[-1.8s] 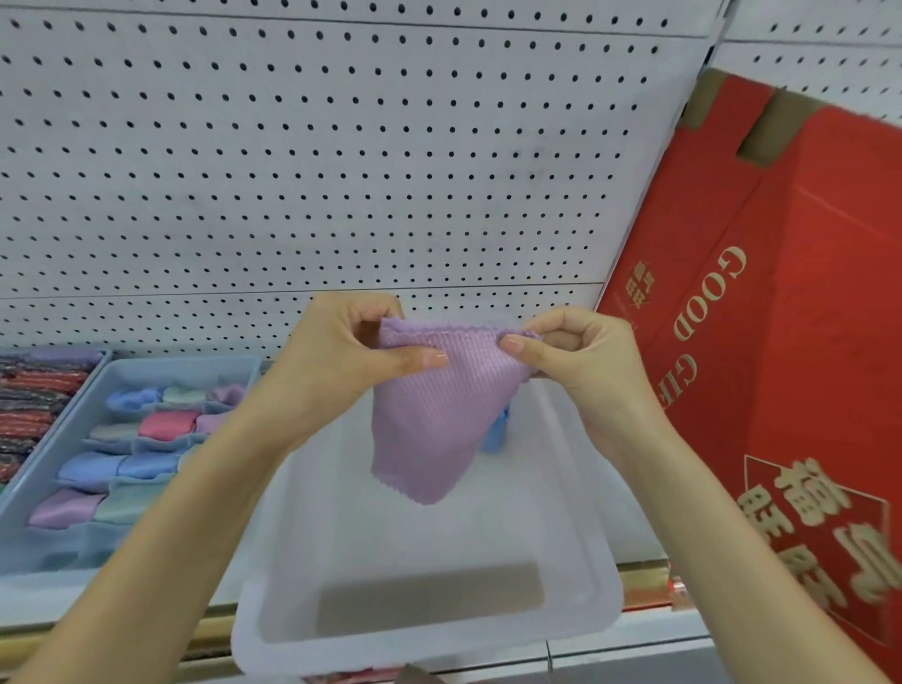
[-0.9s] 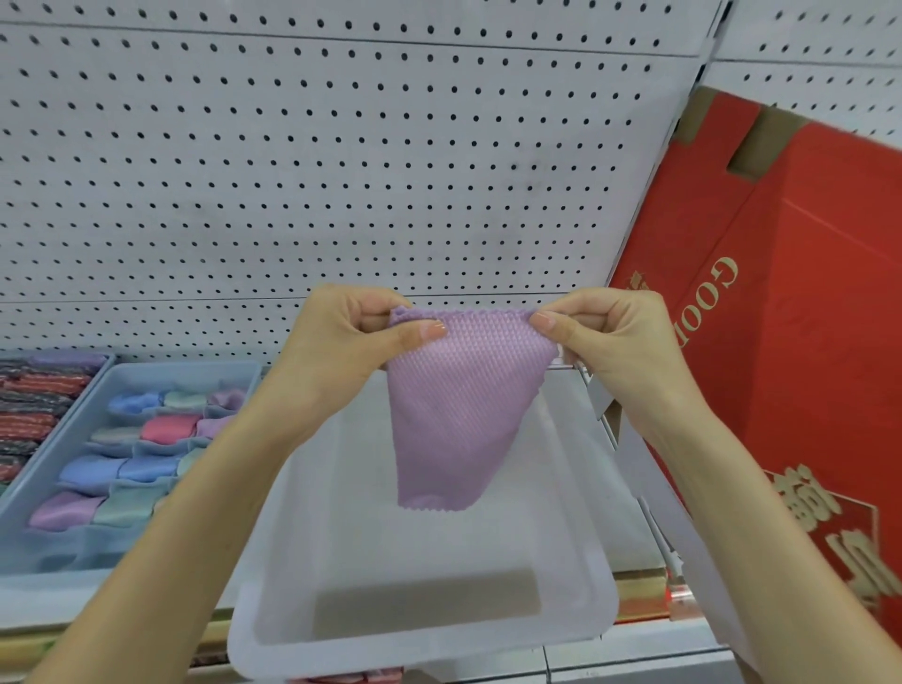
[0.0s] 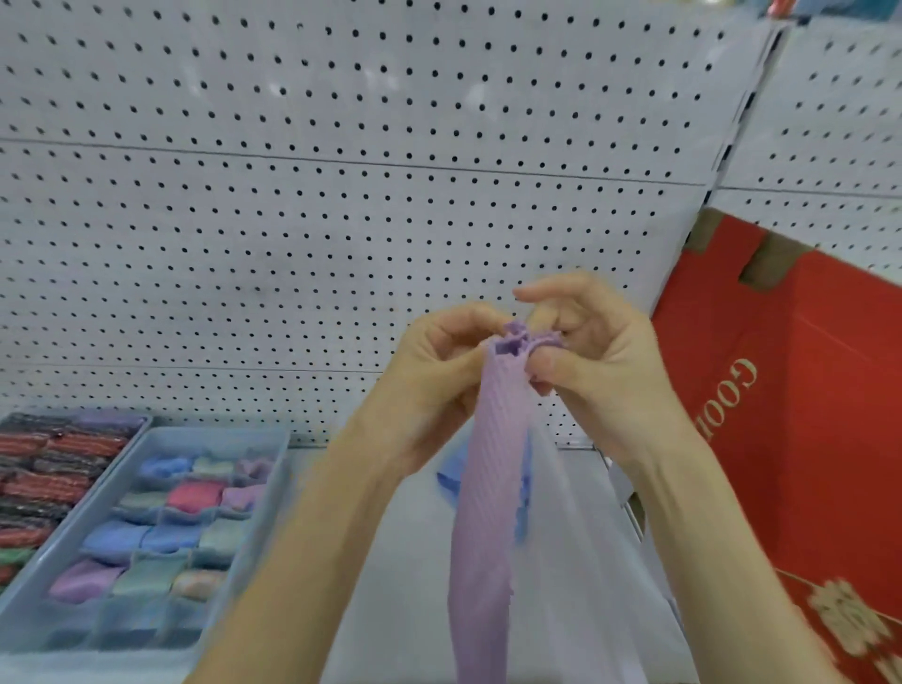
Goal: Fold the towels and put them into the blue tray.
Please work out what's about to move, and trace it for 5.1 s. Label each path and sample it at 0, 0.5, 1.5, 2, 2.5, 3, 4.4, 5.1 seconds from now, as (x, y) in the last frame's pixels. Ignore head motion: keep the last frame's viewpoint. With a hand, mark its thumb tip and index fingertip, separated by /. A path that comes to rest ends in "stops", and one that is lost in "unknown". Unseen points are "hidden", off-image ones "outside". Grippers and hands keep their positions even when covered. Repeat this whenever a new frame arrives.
purple towel: (489, 501) (484, 404) (434, 517) (446, 467) (467, 525) (491, 453) (488, 483) (477, 500)
left hand: (532, 348)/(533, 345) (432, 310)/(527, 328) (435, 450)/(454, 432) (461, 416)/(484, 402) (467, 466)/(478, 461) (435, 444)/(476, 462) (468, 461)/(478, 464) (455, 479)/(440, 449)
right hand: (506, 373)/(512, 307) (491, 299)/(511, 298) (428, 518)/(418, 500) (456, 467)/(451, 476) (479, 475)/(472, 469) (535, 458)/(506, 476) (493, 445)/(489, 463) (486, 501)/(497, 439)

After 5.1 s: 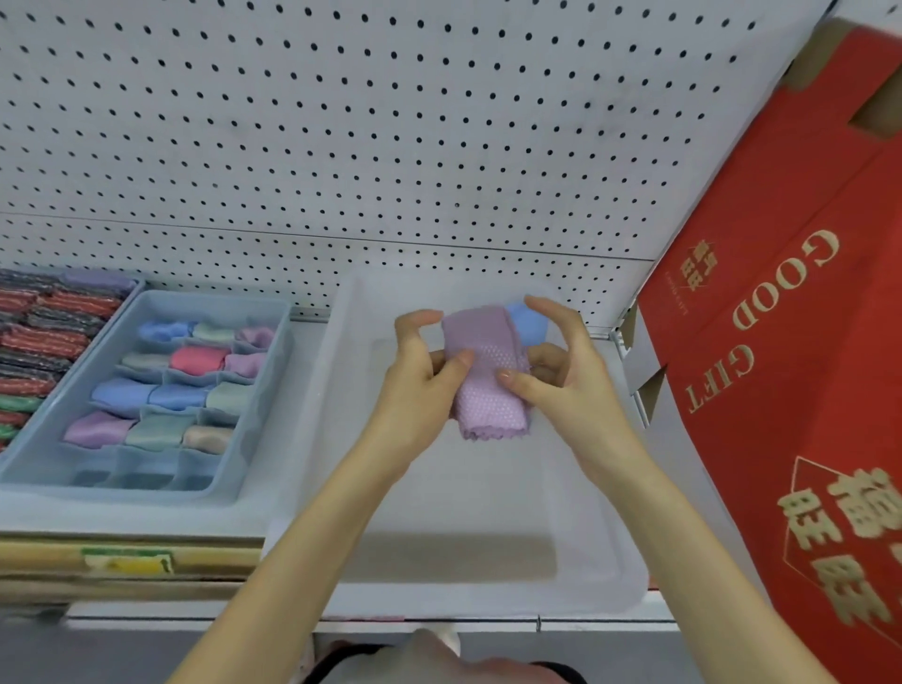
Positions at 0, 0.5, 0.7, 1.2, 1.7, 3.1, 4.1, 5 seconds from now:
purple towel: (488, 372) (490, 382) (484, 420) (473, 401) (401, 396) (64, 416) (27, 468) (63, 463)
left hand: (464, 350)/(450, 318) (482, 395)/(486, 376) (473, 371)/(455, 397) (458, 383)/(475, 385) (384, 356)/(420, 379) outside outside/(4, 453) (317, 353)/(347, 360)
right hand: (497, 373)/(515, 309) (496, 387)/(494, 368) (495, 371)/(493, 388) (477, 371)/(491, 358) (434, 402)/(401, 385) (72, 415)/(76, 413) (30, 440)/(57, 469) (464, 389)/(463, 375)

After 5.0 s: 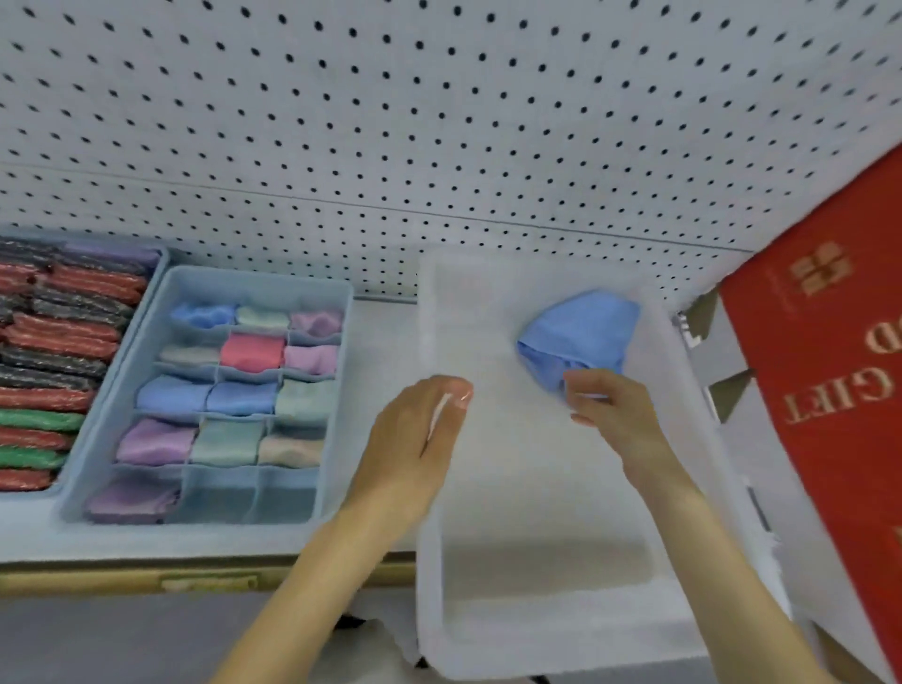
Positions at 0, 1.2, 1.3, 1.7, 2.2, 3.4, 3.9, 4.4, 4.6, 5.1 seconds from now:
blue towel: (569, 343) (563, 408) (570, 410) (619, 318) (611, 312) (610, 291) (645, 337) (642, 335) (645, 350) (624, 373)
blue towel: hidden (614, 382) (612, 370) (626, 359) (622, 345) (603, 373) stops
left hand: (456, 387)/(473, 385) (604, 365)/(600, 380) (645, 379)/(644, 374) (732, 234)/(649, 303) (772, 182)/(668, 215) (700, 130)/(727, 159) (745, 188)/(754, 208) (737, 148)/(802, 206) (828, 238)/(794, 206) (711, 315)/(739, 270)
right hand: (568, 399)/(567, 384) (677, 362)/(675, 354) (697, 325)/(705, 323) (804, 205)/(808, 206) (795, 231)/(805, 231) (733, 201)/(756, 165) (774, 203)/(851, 175) (737, 206)/(793, 185) (753, 188)/(829, 170) (769, 173)/(768, 143)

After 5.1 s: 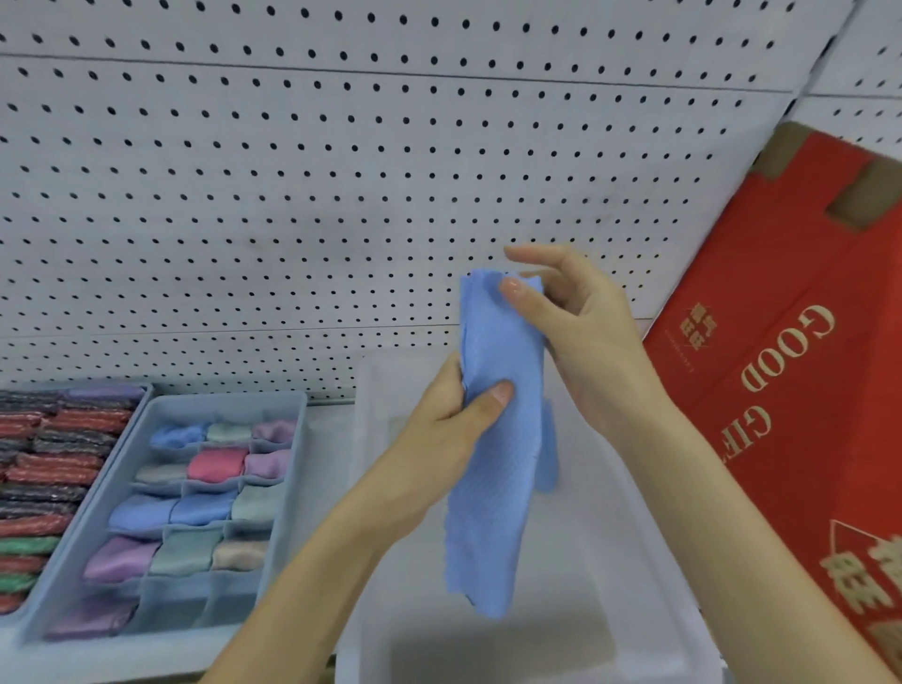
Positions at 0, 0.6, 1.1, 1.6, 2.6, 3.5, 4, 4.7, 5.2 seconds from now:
blue towel: (498, 437) (485, 518) (474, 524) (480, 525) (434, 381) (347, 495) (384, 528) (461, 550) (521, 566)
left hand: (505, 381)/(517, 345) (470, 510)/(476, 518) (459, 514)/(457, 521) (479, 525)/(472, 529) (407, 350)/(409, 322) (354, 514)/(360, 500) (377, 545)/(387, 528) (447, 575)/(454, 560) (512, 569)/(514, 578)
right hand: (502, 281)/(503, 262) (483, 503)/(480, 517) (490, 512)/(497, 524) (487, 516)/(484, 515) (464, 362)/(431, 356) (352, 551)/(372, 550) (389, 579)/(424, 571) (465, 570)/(465, 560) (535, 571)/(532, 557)

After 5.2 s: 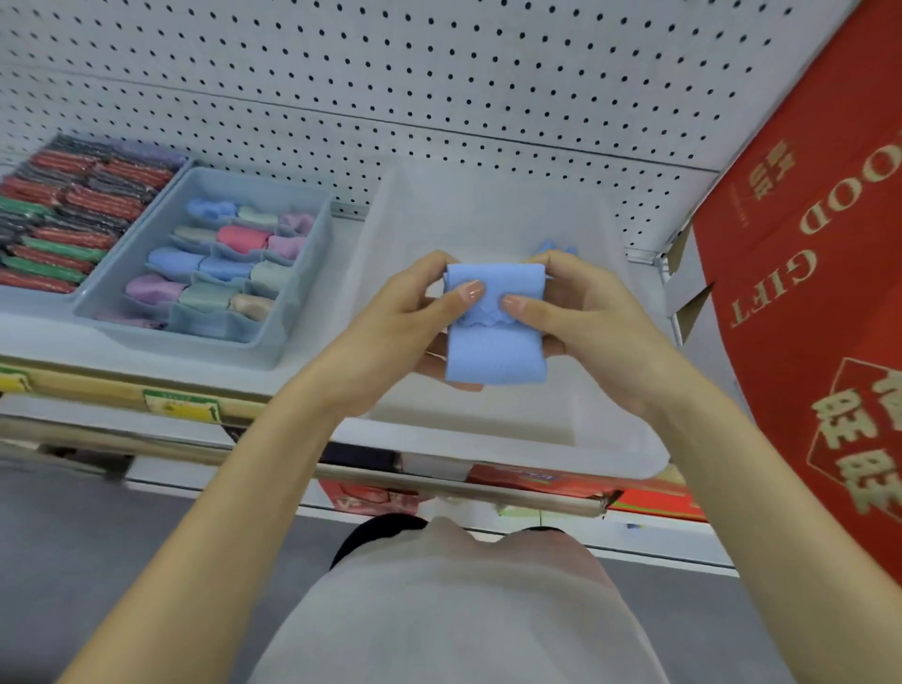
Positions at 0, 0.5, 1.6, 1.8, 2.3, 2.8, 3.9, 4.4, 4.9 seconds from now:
blue towel: (496, 323) (416, 338) (203, 306) (207, 327) (188, 333) stops
blue towel: (555, 251) (555, 251) (555, 251) (555, 251) (555, 251) (555, 251) (472, 286) (497, 237) (510, 219)
left hand: (479, 282)/(481, 300) (385, 305)/(408, 323) (41, 246)/(77, 268) (48, 249)/(104, 277) (64, 260)/(116, 284) (231, 211)/(273, 246) (469, 192)/(482, 216) (498, 159)/(492, 111) (492, 114)/(496, 94)
right hand: (503, 299)/(504, 294) (451, 324)/(402, 314) (176, 294)/(176, 279) (176, 308)/(182, 294) (164, 310)/(186, 340) (424, 232)/(404, 229) (507, 256)/(506, 243) (531, 179)/(541, 177) (563, 168)/(569, 171)

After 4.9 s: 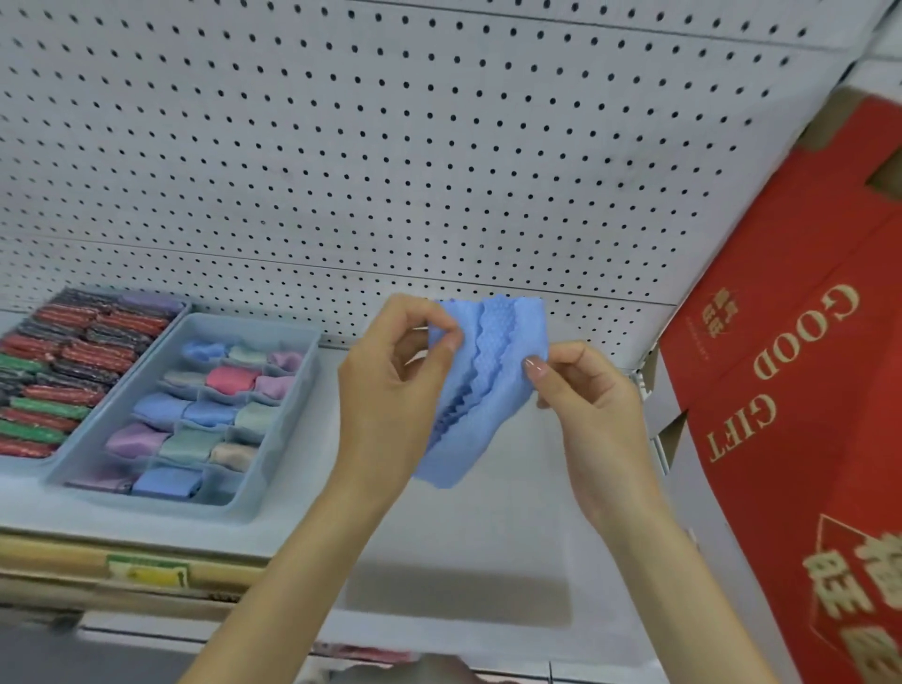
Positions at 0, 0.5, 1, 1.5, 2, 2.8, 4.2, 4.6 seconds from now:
blue towel: (482, 384) (483, 424) (496, 465) (496, 464) (504, 474) (547, 426) (512, 422) (525, 428)
left hand: (454, 331)/(455, 325) (504, 363)/(497, 371) (487, 375)/(507, 391) (488, 383)/(520, 416) (485, 420)/(502, 399) (472, 374)/(502, 368) (488, 331)/(476, 345) (527, 325)/(546, 345)
right hand: (523, 363)/(528, 369) (524, 386)/(554, 385) (547, 392)/(546, 400) (506, 417)/(523, 391) (551, 400)/(546, 400) (610, 340)/(625, 341) (575, 350)/(588, 357) (540, 339)/(548, 351)

